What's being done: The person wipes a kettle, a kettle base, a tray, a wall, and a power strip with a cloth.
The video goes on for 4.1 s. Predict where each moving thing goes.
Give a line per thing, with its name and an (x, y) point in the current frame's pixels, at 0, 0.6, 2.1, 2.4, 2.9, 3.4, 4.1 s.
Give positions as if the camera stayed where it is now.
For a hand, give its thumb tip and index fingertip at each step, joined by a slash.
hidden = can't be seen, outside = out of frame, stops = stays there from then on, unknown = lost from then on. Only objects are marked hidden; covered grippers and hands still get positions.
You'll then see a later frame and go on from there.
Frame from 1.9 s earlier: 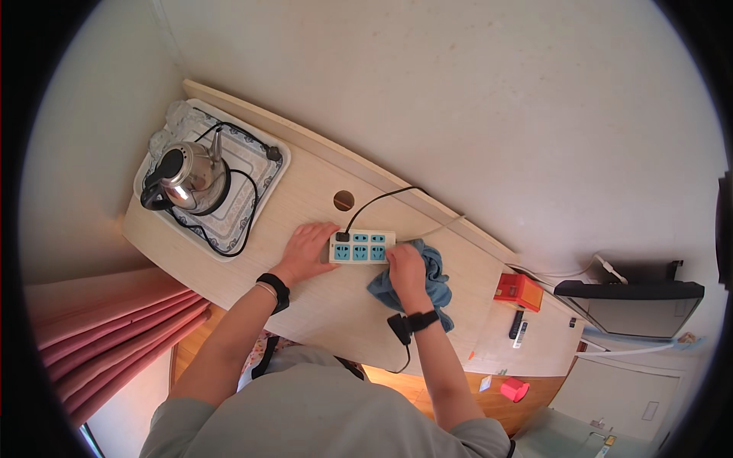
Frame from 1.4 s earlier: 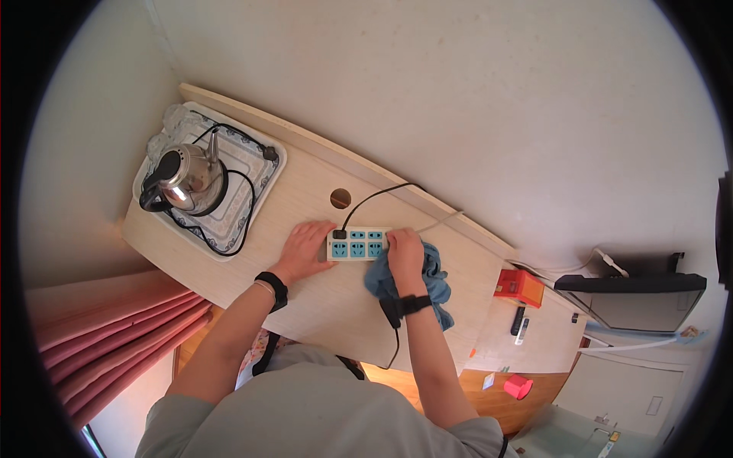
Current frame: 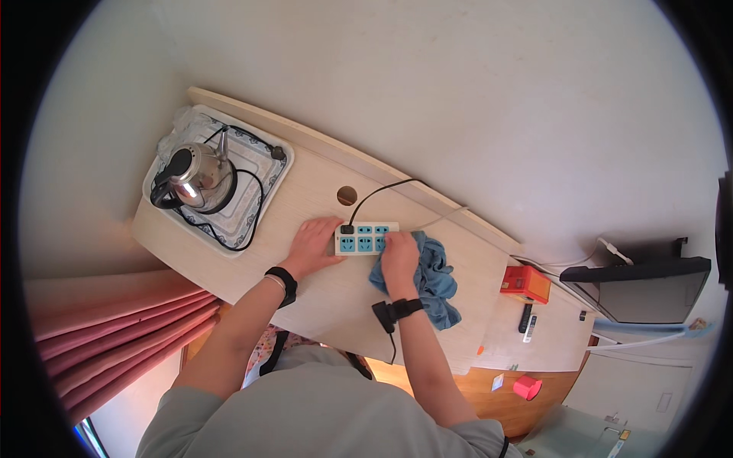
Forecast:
right hand: (385, 237)/(384, 236) (356, 243)/(353, 239) (372, 259)/(369, 252) (344, 263)/(341, 256) (368, 261)/(367, 253) stops

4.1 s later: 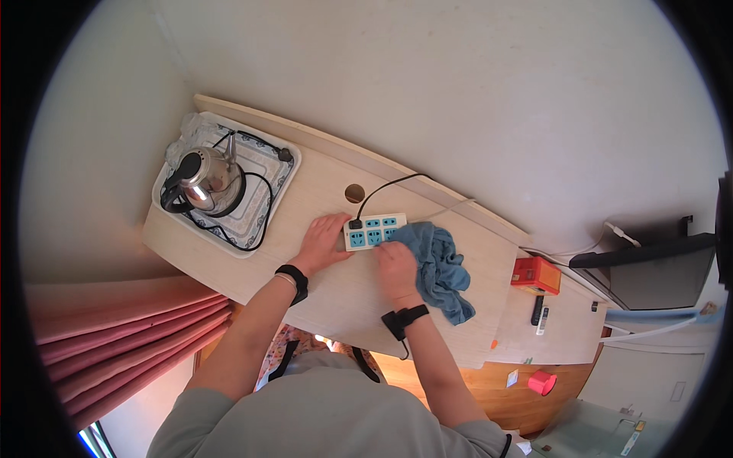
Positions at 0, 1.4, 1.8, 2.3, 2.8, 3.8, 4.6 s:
white power strip with blue sockets: (376, 231) (400, 244) (397, 244) (407, 245) (402, 249) (412, 239) (430, 221)
blue cloth: (436, 266) (418, 259) (414, 260) (434, 261) (428, 248) (431, 254) (423, 253)
left hand: (350, 252)/(350, 217) (388, 250)/(380, 251) (387, 247)/(380, 256) (385, 243)/(387, 244) (386, 234)/(404, 255) (396, 235)/(417, 256) (392, 231)/(403, 244)
right hand: (380, 256)/(378, 250) (435, 240)/(442, 227) (427, 236)/(431, 223) (456, 244)/(464, 234) (434, 241)/(438, 231) (426, 263)/(429, 248) (422, 259)/(424, 245)

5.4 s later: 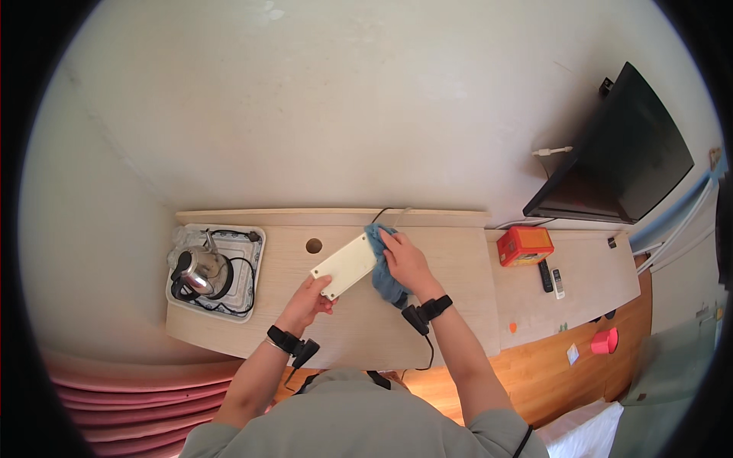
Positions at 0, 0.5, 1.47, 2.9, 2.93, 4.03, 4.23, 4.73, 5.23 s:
white power strip with blue sockets: (345, 264) (330, 269) (325, 261) (307, 264) (307, 265) (328, 260) (324, 259) (330, 254) (336, 250)
blue cloth: (384, 269) (371, 279) hidden (376, 255) (376, 255) (354, 270) (345, 267) (352, 266) (366, 269)
left hand: (327, 276)/(334, 279) (307, 280)/(315, 282) (318, 279)/(319, 257) (297, 288)/(291, 270) (297, 287)/(290, 271) (313, 270)/(328, 277) (315, 268)/(331, 276) (317, 265)/(336, 271) (319, 264)/(336, 270)
right hand: (391, 247)/(383, 231) (367, 255)/(361, 245) (371, 246)/(363, 235) (423, 202)/(412, 195) (423, 203)/(412, 193) (369, 257)/(356, 242) (362, 270)/(346, 256) (366, 256)/(356, 240) (380, 238)/(376, 220)

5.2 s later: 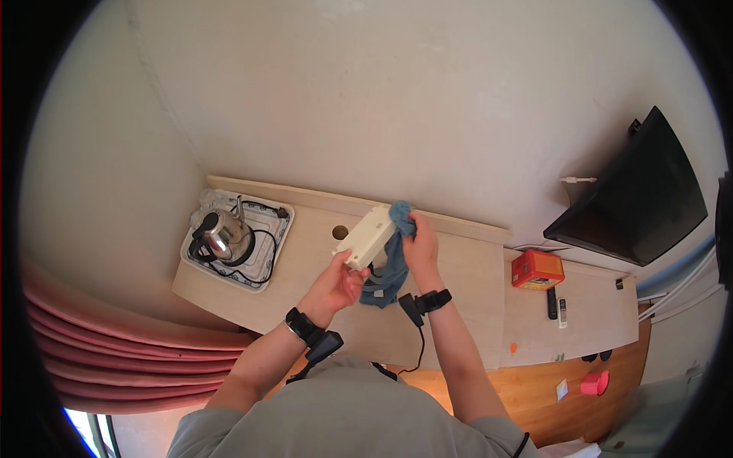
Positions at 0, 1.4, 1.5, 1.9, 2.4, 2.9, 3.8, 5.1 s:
white power strip with blue sockets: (368, 237) (389, 256) (392, 257) (405, 261) (409, 260) (403, 267) (375, 250) (384, 258)
blue cloth: (392, 261) (401, 268) (401, 275) (414, 284) (414, 285) (412, 291) (386, 266) (403, 286)
left hand: (349, 247)/(363, 256) (389, 273)/(394, 255) (391, 275)/(393, 259) (399, 271)/(408, 250) (407, 274)/(415, 245) (401, 278)/(407, 244) (345, 244)/(360, 251) (377, 271)/(368, 260)
right hand: (410, 233)/(410, 216) (405, 260)/(420, 236) (406, 265)/(415, 242) (432, 268)/(435, 246) (416, 262)/(430, 250) (418, 276)/(421, 258) (388, 286)/(380, 267) (426, 268)/(421, 251)

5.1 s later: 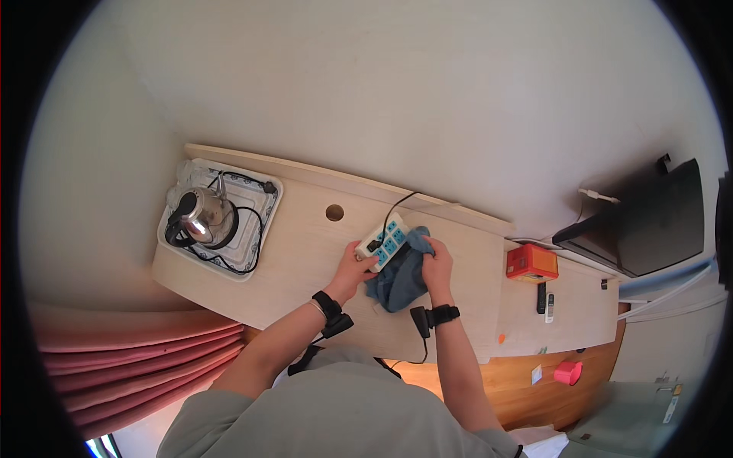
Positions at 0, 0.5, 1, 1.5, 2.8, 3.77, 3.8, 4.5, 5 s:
white power strip with blue sockets: (384, 242) (387, 234) (385, 236) (385, 237) (393, 227) (398, 231) (398, 231) (397, 237) (399, 241)
blue cloth: (403, 274) (385, 268) (394, 267) (401, 263) (379, 278) (381, 282) (381, 282) (390, 282) (406, 274)
left hand: (377, 257)/(366, 243) (377, 259)/(373, 236) (378, 258)/(374, 237) (378, 251)/(374, 231) stops
right hand: (429, 255)/(424, 237) (392, 255)/(387, 248) (410, 240)/(403, 233) (424, 228)/(420, 218) (381, 241)/(392, 245) (391, 258)/(388, 248) (394, 258)/(390, 249) (408, 253)/(406, 245) (441, 243)/(438, 227)

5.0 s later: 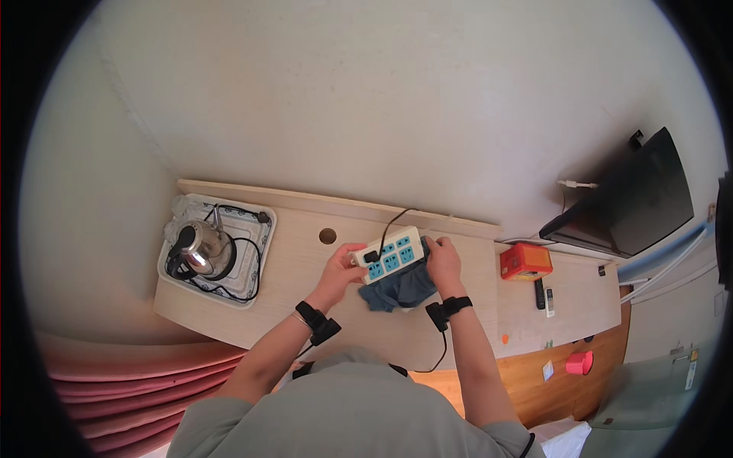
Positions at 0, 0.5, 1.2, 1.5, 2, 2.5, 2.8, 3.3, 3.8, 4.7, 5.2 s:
white power strip with blue sockets: (389, 254) (374, 261) (378, 261) (362, 260) (371, 253) (376, 257) (371, 255) (359, 245) (363, 254) (357, 247) (364, 247)
blue cloth: (401, 286) (384, 286) (391, 285) (383, 282) (390, 278) (391, 286) (391, 283) (400, 276) stops
left hand: (365, 270)/(365, 246) (359, 271)/(359, 250) (361, 272)/(360, 251) (373, 272)/(366, 249) (367, 268)/(365, 246) (361, 270)/(360, 248) (356, 261)/(353, 245) (336, 248)/(336, 243) (340, 251)/(342, 239) (334, 246)/(340, 229) (345, 247)/(342, 216)
right hand: (431, 252)/(426, 237) (395, 260)/(388, 243) (416, 250)/(408, 240) (379, 258)/(366, 252) (398, 249)/(386, 240) (410, 251)/(399, 242) (408, 246)/(406, 235) (424, 257)/(426, 244) (408, 258)/(403, 249) (399, 241)/(396, 229) (402, 238)/(398, 239)

